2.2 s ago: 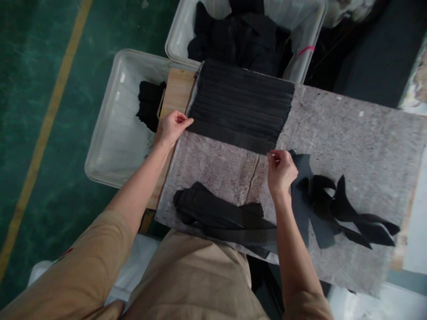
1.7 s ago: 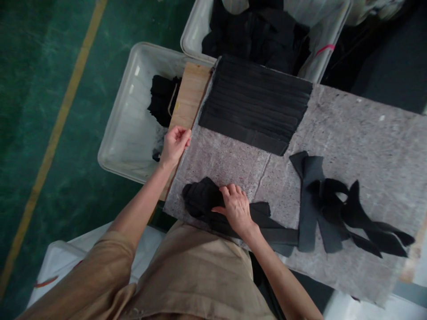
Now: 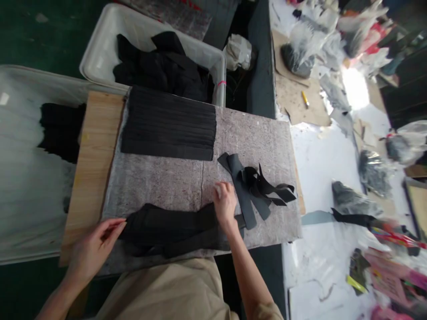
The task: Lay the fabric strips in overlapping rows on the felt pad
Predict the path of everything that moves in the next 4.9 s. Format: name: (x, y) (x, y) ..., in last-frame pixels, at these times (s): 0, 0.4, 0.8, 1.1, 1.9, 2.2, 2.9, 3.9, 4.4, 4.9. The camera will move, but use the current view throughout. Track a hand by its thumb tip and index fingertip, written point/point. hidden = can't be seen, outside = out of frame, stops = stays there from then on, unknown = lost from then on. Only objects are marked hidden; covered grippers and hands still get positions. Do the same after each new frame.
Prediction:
black fabric strip: (243, 191) (250, 186) (249, 184) (249, 185) (183, 180) (177, 163) (175, 155) (172, 154) stops
left hand: (124, 227)/(124, 222) (149, 216)/(149, 213) (163, 210)/(164, 210) (171, 209)/(173, 209) (149, 166)/(147, 168) (135, 153)/(133, 158) (128, 145)/(124, 151) unknown
right hand: (215, 190)/(214, 185) (234, 171)/(240, 166) (234, 172)/(239, 166) (237, 176)/(238, 166) (203, 189)/(210, 191) (210, 164)/(213, 166) (211, 153)/(214, 161) (210, 154)/(213, 160) (211, 154)/(215, 157) (233, 163)/(234, 160)

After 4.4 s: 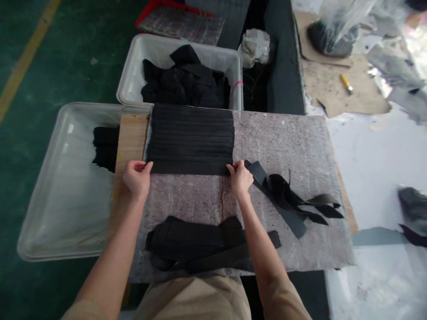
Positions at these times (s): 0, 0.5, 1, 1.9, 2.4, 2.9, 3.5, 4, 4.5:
black fabric strip: (278, 200) (277, 201) (272, 190) (199, 188) (189, 173) stops
left hand: (151, 163)/(145, 166) (141, 163)/(140, 168) (145, 168)/(142, 167) (157, 178)/(153, 181) (144, 171)/(142, 174) (147, 170)/(144, 173) (147, 171)/(143, 174) (149, 171)/(143, 173) (132, 173)/(128, 177)
right hand: (230, 166)/(235, 168) (256, 174)/(257, 171) (260, 173)/(257, 178) (227, 194)/(233, 196) (225, 170)/(231, 177) (228, 171)/(232, 176) (228, 170)/(232, 176) (235, 171)/(236, 172) (250, 172)/(253, 172)

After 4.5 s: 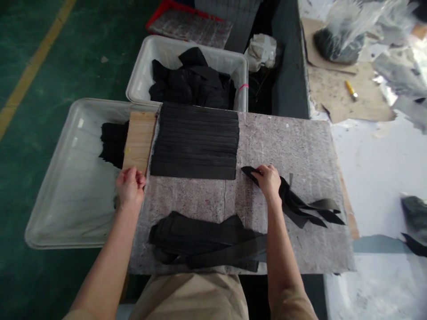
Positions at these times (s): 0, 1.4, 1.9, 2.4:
black fabric strip: (274, 193) (195, 176) (196, 176) (190, 176)
right hand: (253, 171)/(257, 171) (229, 173)/(236, 182) (229, 173)/(234, 180) (231, 175)/(236, 174)

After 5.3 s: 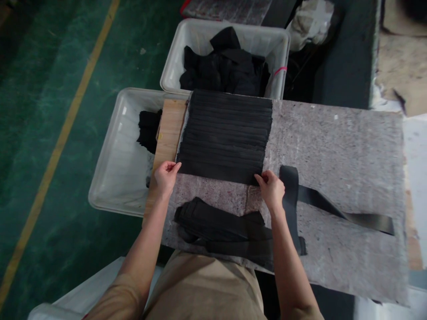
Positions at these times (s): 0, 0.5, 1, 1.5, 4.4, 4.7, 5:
black fabric strip: (291, 209) (291, 209) (286, 204) (245, 202) (215, 178) stops
left hand: (178, 164)/(175, 167) (181, 164)/(176, 165) (173, 165)/(169, 167) (250, 223)/(254, 205) unknown
right hand: (257, 175)/(261, 179) (274, 179)/(276, 176) (290, 188)/(286, 188) (248, 204)/(251, 196) (260, 183)/(264, 183) (281, 195)/(280, 187) (334, 217)/(332, 201)

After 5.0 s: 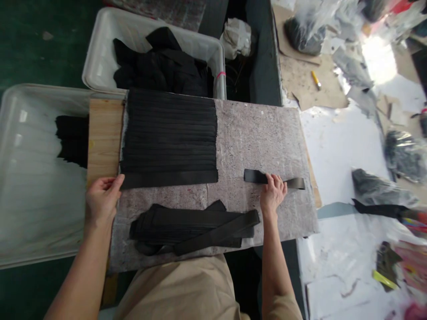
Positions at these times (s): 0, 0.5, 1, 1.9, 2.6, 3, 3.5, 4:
black fabric strip: (274, 180) (237, 182) (214, 192) (171, 190) (173, 182) stops
left hand: (125, 175)/(117, 182) (112, 181)/(109, 187) (219, 219)/(218, 203) (133, 190)/(133, 193) (129, 185)/(123, 191) (128, 184)/(123, 188) (127, 184)/(116, 180) (133, 188)/(139, 184)
right hand: (270, 186)/(267, 175) (240, 186)/(241, 191) (217, 192)/(219, 198) (213, 183)/(215, 184) (209, 174)/(214, 180) (209, 174)/(214, 179) (211, 174)/(216, 175) (210, 177)/(213, 179)

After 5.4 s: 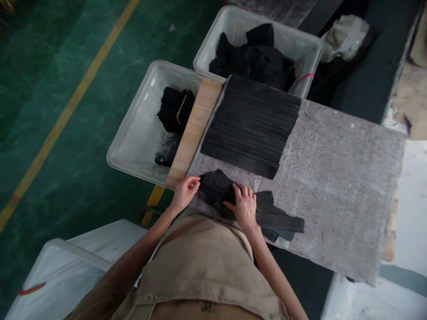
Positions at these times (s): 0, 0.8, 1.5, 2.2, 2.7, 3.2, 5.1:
bundle of black fabric strips: (230, 196) (230, 196) (231, 194) (241, 193) (209, 191) (135, 208) (190, 222)
pile of black fabric strips: (247, 212) (247, 212) (247, 212) (247, 212) (247, 212) (247, 212) (348, 210)
left hand: (199, 184)/(200, 180) (200, 195)/(203, 191) (237, 211)/(234, 203) (224, 190)/(231, 183) (200, 196)/(216, 188) (65, 239)/(99, 212) (207, 229)/(211, 204)
right hand: (227, 198)/(233, 185) (230, 198)/(233, 188) (241, 197)/(238, 190) (258, 225)/(261, 217) (253, 221)/(257, 210) (239, 212)/(246, 199) (345, 206)/(362, 204)

